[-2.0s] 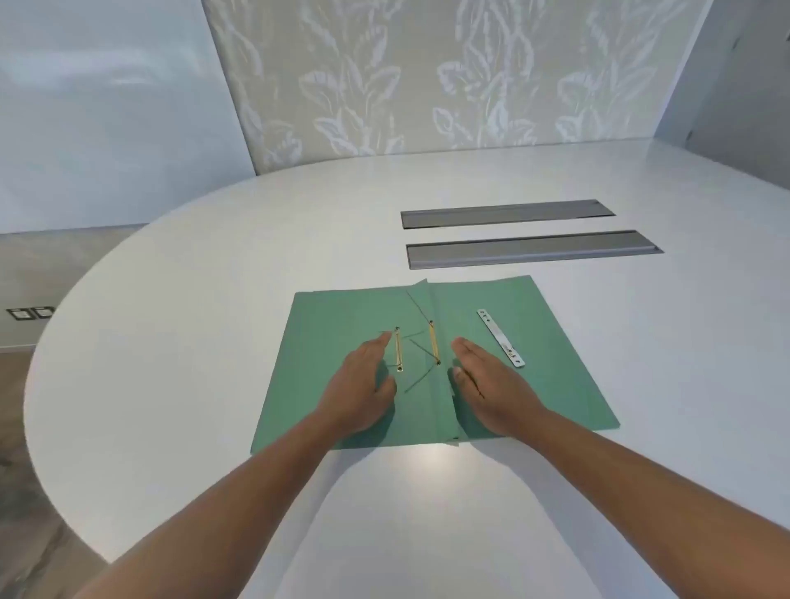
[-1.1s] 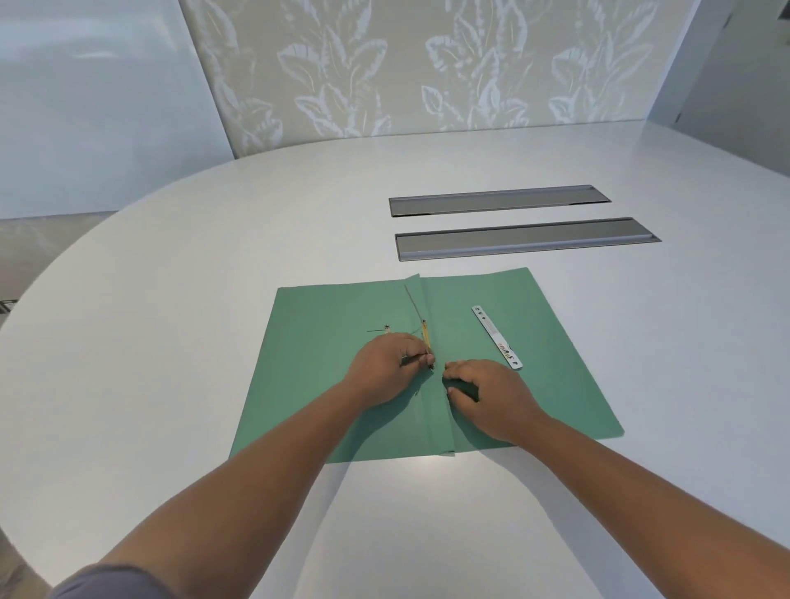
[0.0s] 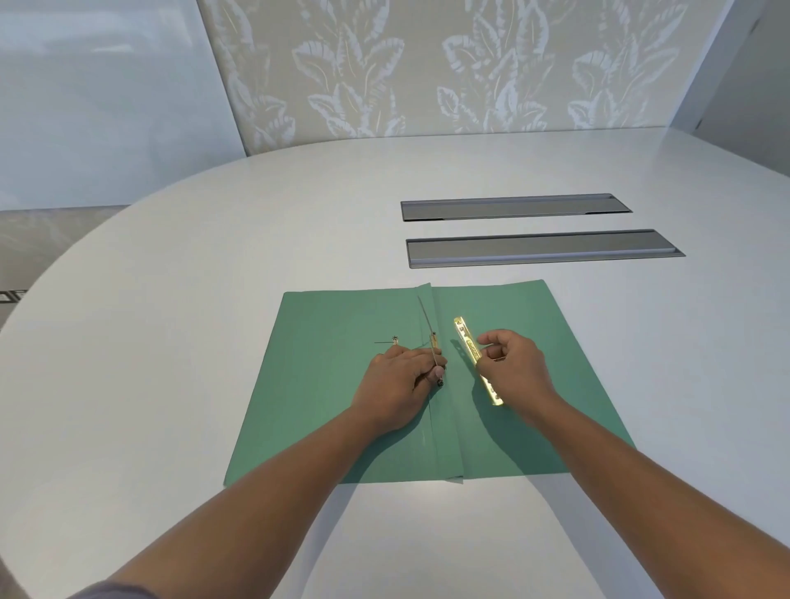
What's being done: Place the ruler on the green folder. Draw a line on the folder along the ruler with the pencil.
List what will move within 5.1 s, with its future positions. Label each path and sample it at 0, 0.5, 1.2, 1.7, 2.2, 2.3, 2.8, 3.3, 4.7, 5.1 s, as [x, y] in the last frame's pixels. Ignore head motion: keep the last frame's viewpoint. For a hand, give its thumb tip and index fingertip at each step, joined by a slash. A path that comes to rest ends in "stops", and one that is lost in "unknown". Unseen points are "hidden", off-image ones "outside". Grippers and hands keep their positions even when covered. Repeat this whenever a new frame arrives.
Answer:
gold metal fastener strip: [478, 361] [439, 323] [436, 317] [435, 343] [433, 348] [434, 348] [439, 347] [439, 347] [438, 360] [437, 361]
left hand: [437, 366]/[443, 365] [438, 367]/[434, 373] [440, 368]/[432, 376] [439, 380]/[441, 373] [421, 319]/[414, 300] [421, 311]/[419, 293] [416, 325]/[427, 331] [416, 328]/[431, 331] [438, 361]/[432, 337] [438, 367]/[432, 342]
right hand: [482, 362]/[477, 344] [442, 324]/[448, 311] [439, 320]/[446, 309] [440, 347]/[443, 335] [435, 354]/[436, 338] [435, 355]/[437, 339] [441, 355]/[440, 341] [440, 354]/[440, 342] [453, 370]/[437, 368] [442, 387]/[440, 371]

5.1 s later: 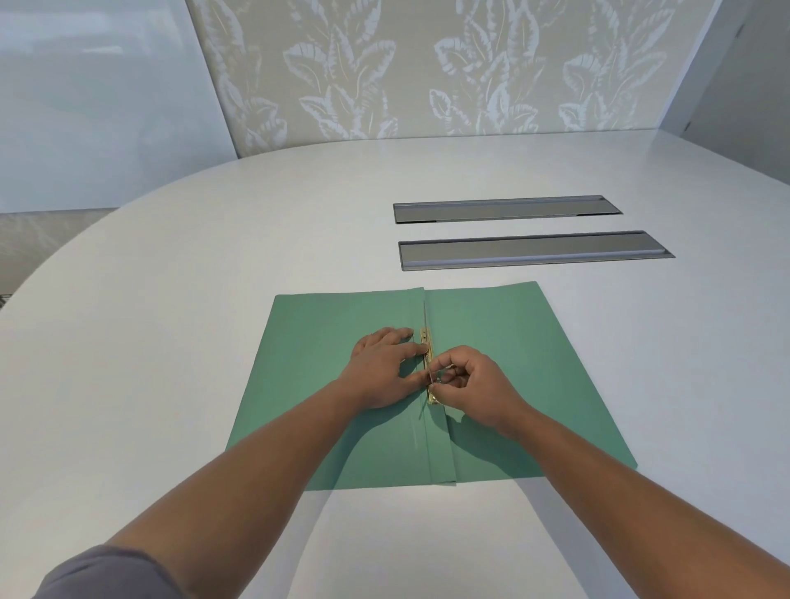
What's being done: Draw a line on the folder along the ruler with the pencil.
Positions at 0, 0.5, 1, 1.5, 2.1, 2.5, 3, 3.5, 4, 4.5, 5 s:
right hand: [434, 391]/[432, 376] [440, 385]/[431, 387] [442, 390]/[432, 387] [444, 396]/[440, 403] [435, 405]/[440, 411] [441, 410]/[445, 415] [433, 424]/[441, 427] [446, 378]/[443, 368] [423, 337]/[422, 331] [426, 329]/[429, 331] [417, 329]/[421, 327]

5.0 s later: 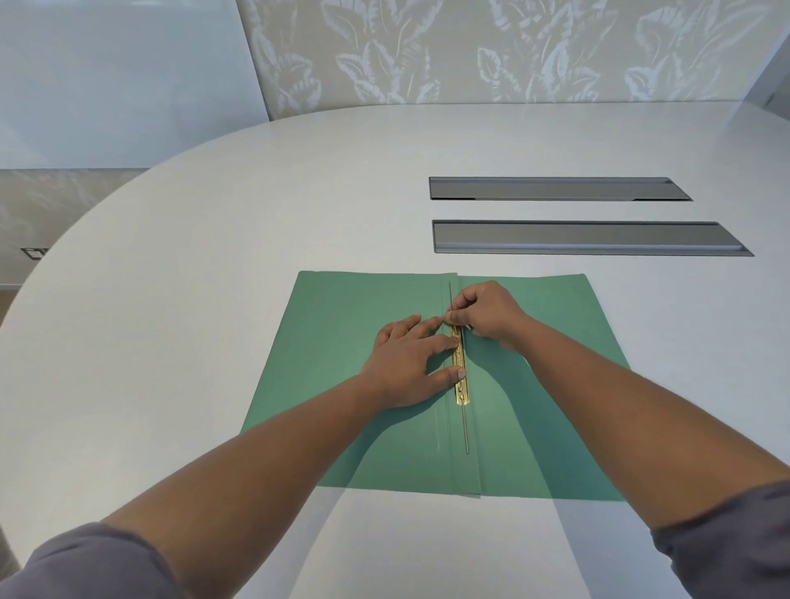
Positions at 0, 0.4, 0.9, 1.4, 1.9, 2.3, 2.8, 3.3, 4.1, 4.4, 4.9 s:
right hand: [447, 320]/[452, 318] [457, 314]/[460, 310] [448, 314]/[455, 312] [457, 313]/[465, 311] [457, 312]/[465, 312] [456, 312]/[463, 312] [445, 315]/[455, 314] [448, 314]/[458, 310] [459, 320]/[458, 318] stops

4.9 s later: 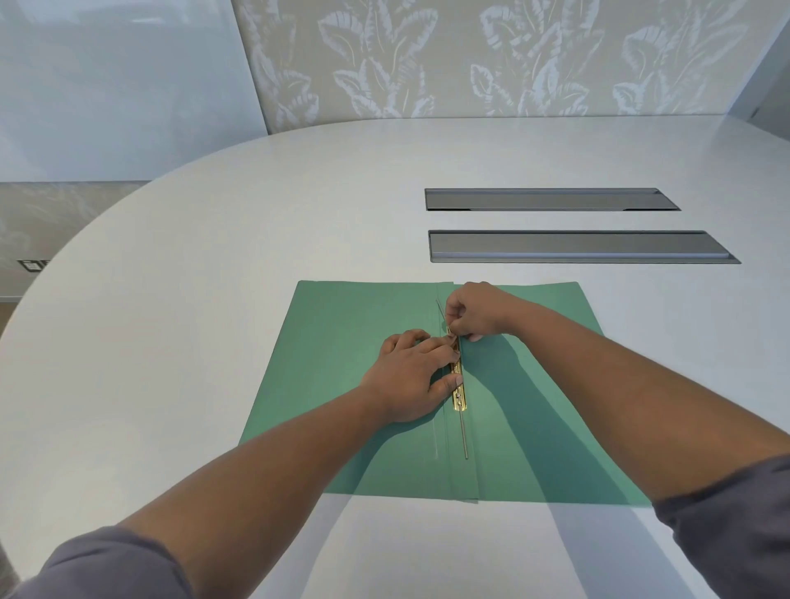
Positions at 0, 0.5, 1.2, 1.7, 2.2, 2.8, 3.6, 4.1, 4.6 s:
right hand: [457, 327]/[455, 329] [456, 329]/[453, 327] [459, 328]/[456, 328] [459, 322]/[460, 320] [455, 321]/[458, 315] [466, 312]/[463, 309] [445, 323]/[453, 316] [440, 323]/[454, 313] [439, 319]/[455, 318]

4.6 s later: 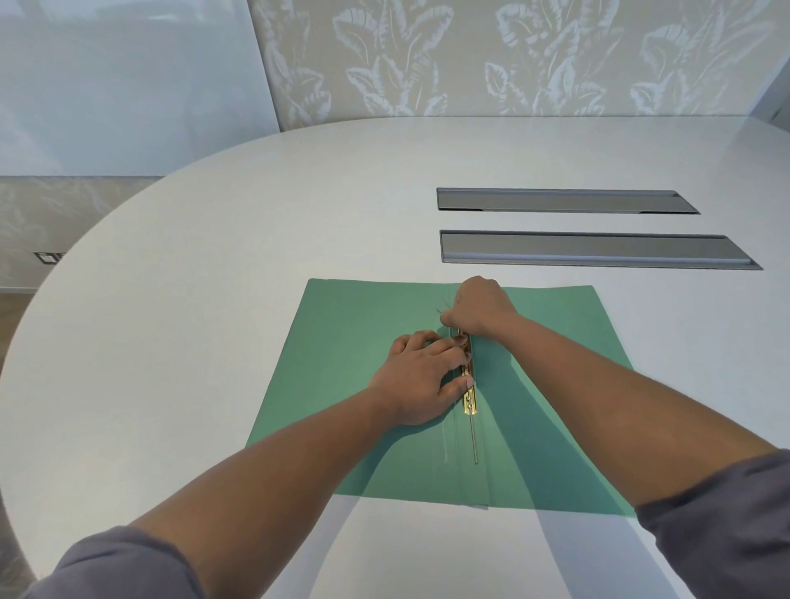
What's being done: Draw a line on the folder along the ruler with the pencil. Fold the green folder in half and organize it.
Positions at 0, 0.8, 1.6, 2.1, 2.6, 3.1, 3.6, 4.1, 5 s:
green card folder: [459, 389] [459, 389] [459, 389] [459, 389] [459, 389] [460, 385] [453, 390] [467, 389] [546, 402]
gold metal fastener strip: [468, 373] [467, 373] [470, 372] [475, 378] [477, 403] [477, 403] [477, 403] [477, 403] hidden
left hand: [468, 376]/[465, 360] [468, 377]/[466, 359] [468, 377]/[467, 359] [469, 378]/[464, 357] [442, 374]/[421, 385] [349, 365]/[295, 353] [299, 349]/[287, 353] [382, 226]/[387, 245] [491, 363]/[471, 352]
right hand: [449, 321]/[466, 319] [471, 324]/[462, 317] [464, 326]/[466, 310] [478, 356]/[475, 345] [472, 392]/[471, 386] [476, 395]/[476, 394] [479, 397]/[466, 385] [463, 395]/[451, 387] [624, 368]/[615, 365]

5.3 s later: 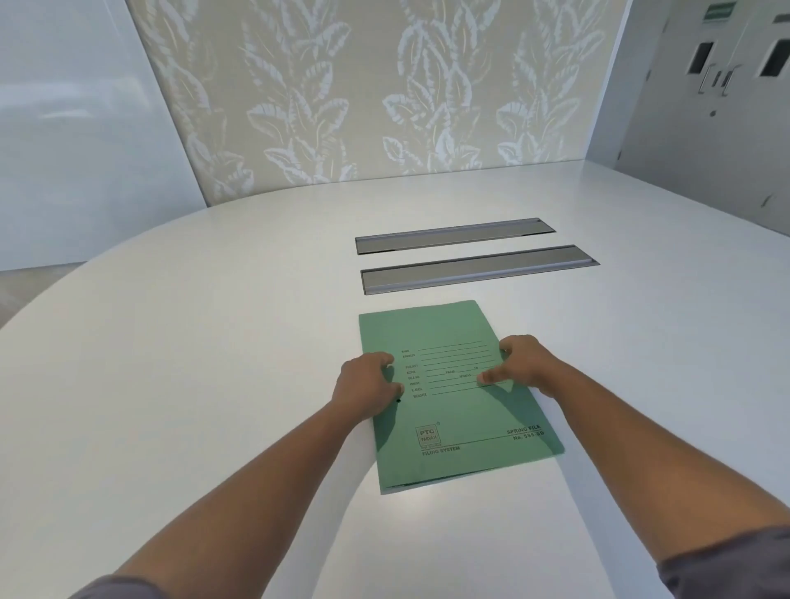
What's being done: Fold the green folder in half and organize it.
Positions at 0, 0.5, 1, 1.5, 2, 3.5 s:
green card folder: [448, 390] [448, 386] [421, 350] [357, 293] [319, 261] [312, 282]
left hand: [399, 386]/[387, 356] [388, 382]/[389, 369] [367, 361]/[355, 327] [297, 302]/[293, 289] [271, 306]/[270, 281] [259, 308]/[255, 310]
right hand: [480, 387]/[492, 368] [477, 385]/[498, 365] [464, 353]/[480, 321] [417, 336]/[412, 317] [367, 293]/[374, 278] [353, 303]/[359, 300]

